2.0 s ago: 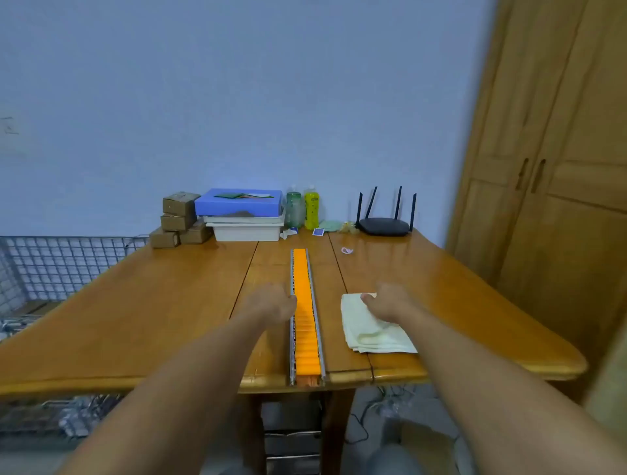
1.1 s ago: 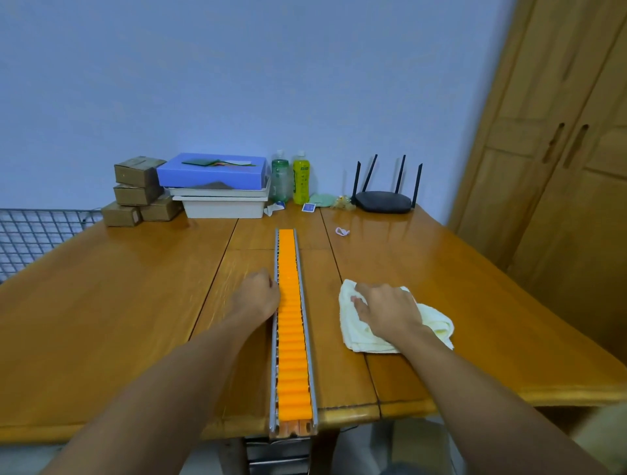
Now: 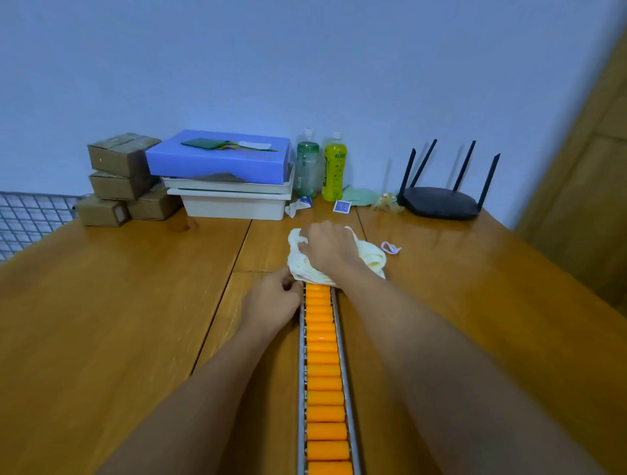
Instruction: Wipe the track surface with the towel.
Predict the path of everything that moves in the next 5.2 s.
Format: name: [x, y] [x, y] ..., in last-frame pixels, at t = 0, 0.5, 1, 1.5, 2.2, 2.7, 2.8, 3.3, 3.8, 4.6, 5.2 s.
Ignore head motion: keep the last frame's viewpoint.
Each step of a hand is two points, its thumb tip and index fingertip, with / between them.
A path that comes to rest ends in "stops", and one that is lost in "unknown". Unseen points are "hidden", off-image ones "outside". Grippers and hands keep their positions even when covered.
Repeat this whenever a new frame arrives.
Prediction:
pale yellow towel: [333, 258] [347, 265] [380, 264] [337, 307] [368, 314] [390, 327] [378, 335] [355, 379] [398, 395] outside outside
left hand: [299, 278]/[304, 282] [299, 277]/[303, 270] [301, 278]/[302, 269] [301, 286]/[295, 305] [302, 279]/[301, 273] [300, 312]/[308, 302] [300, 324]/[312, 320] [288, 364]/[307, 353] [300, 369]/[302, 345] [272, 465]/[285, 456] outside
right hand: [304, 240]/[308, 236] [322, 242]/[326, 241] [351, 231]/[354, 225] [309, 276]/[314, 273] [343, 290]/[344, 292] [361, 286]/[367, 287] [348, 295]/[353, 294] [323, 356]/[330, 359] [371, 381]/[367, 375] outside/[325, 448] outside

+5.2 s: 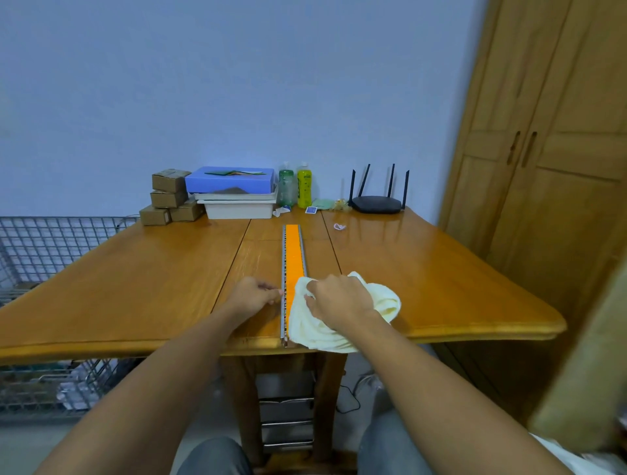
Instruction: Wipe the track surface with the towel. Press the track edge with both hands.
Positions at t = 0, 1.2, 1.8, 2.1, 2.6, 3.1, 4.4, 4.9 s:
pale yellow towel: [339, 313] [375, 287] stops
left hand: [283, 288]/[280, 290] [281, 290]/[281, 294] [281, 283]/[282, 289] [278, 274]/[279, 285] [280, 250]/[282, 250] [285, 237]/[285, 234] [284, 239]/[285, 237] [283, 241]/[284, 239]
right hand: [309, 289]/[315, 287] [344, 258]/[346, 254] [339, 278]/[349, 262] [340, 276]/[350, 264] [325, 232]/[327, 236] [298, 217]/[304, 223] [289, 225]/[294, 228] [293, 233]/[296, 234]

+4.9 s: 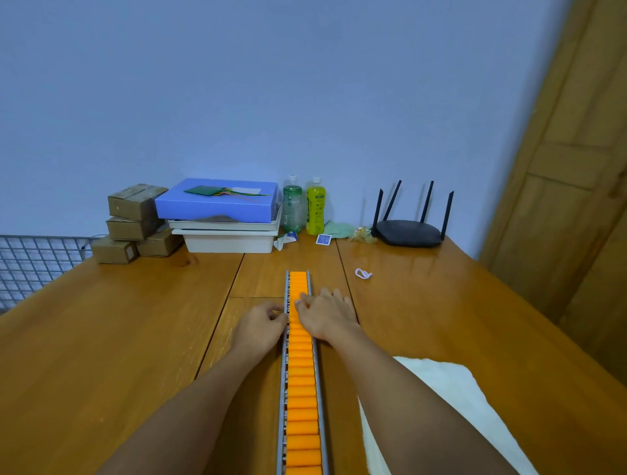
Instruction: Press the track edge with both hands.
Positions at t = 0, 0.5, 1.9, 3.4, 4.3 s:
left hand: [285, 311]/[286, 304] [285, 332]/[283, 322] [281, 418]/[281, 400] outside outside
right hand: [299, 298]/[303, 292] [303, 318]/[310, 316] [312, 404]/[324, 412] outside outside

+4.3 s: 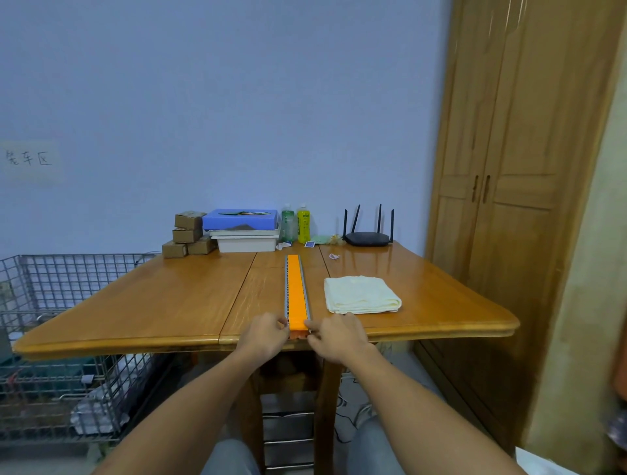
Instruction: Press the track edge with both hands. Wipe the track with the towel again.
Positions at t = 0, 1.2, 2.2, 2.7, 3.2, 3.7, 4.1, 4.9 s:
pale yellow towel: [362, 295] [361, 295] [354, 284] [320, 249] [304, 259] [322, 261] [311, 255] [318, 272]
left hand: [289, 326]/[287, 320] [283, 297]/[286, 301] [280, 268]/[282, 271] [287, 264]/[286, 263] stops
right hand: [310, 329]/[308, 317] [335, 285]/[347, 276] [336, 268]/[340, 269] [306, 237]/[308, 235] [291, 252]/[292, 251] [308, 252]/[311, 255] [298, 243]/[297, 243] [305, 262]/[307, 267]

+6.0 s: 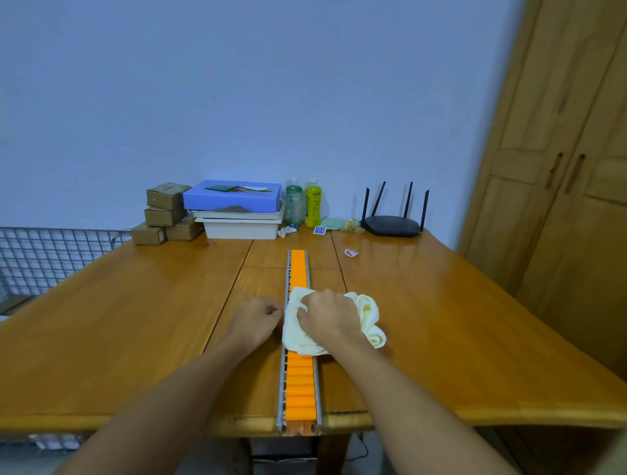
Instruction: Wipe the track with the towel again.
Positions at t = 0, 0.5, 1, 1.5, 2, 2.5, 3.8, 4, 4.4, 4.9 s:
pale yellow towel: [330, 321] [355, 331] [332, 377] [375, 393] [404, 387] [388, 331] [338, 262] [327, 258] [323, 261] [325, 266]
left hand: [277, 310]/[281, 320] [278, 330]/[280, 339] [272, 364]/[272, 365] [271, 376]/[273, 374] [259, 369]/[258, 379] [276, 330]/[275, 337] [288, 259]/[290, 253] [287, 259]/[291, 252] [288, 259]/[290, 256] [286, 261]/[288, 261]
right hand: [302, 303]/[307, 304] [323, 311]/[329, 317] [295, 352]/[298, 341] [334, 370]/[341, 368] [361, 359]/[369, 356] [353, 305]/[357, 303] [324, 245]/[324, 243] [315, 244]/[314, 245] [312, 251]/[309, 247] [310, 255]/[309, 249]

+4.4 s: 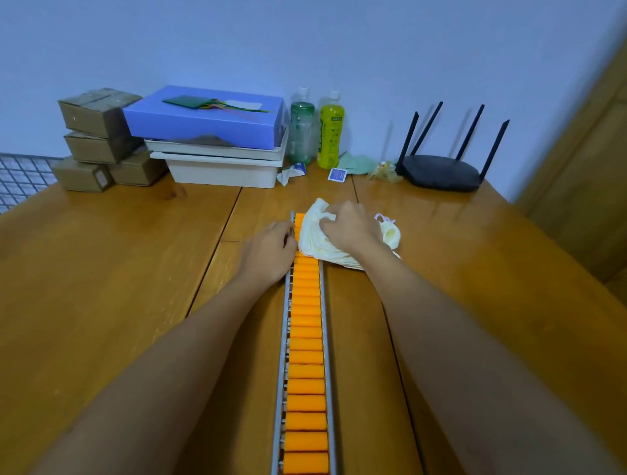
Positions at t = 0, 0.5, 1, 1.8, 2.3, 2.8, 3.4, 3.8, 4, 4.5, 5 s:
pale yellow towel: [345, 238] [349, 248] [352, 260] [364, 313] [376, 365] [391, 438] outside outside outside outside hidden
left hand: [290, 233]/[294, 225] [287, 236]/[291, 234] [287, 245]/[298, 242] [279, 304]/[286, 295] [275, 354]/[280, 338] [272, 413]/[280, 386] outside outside outside outside unknown
right hand: [328, 221]/[324, 213] [326, 231]/[324, 217] [329, 244]/[326, 229] [334, 294]/[331, 285] [336, 341]/[338, 335] [345, 414]/[347, 400] outside outside outside unknown

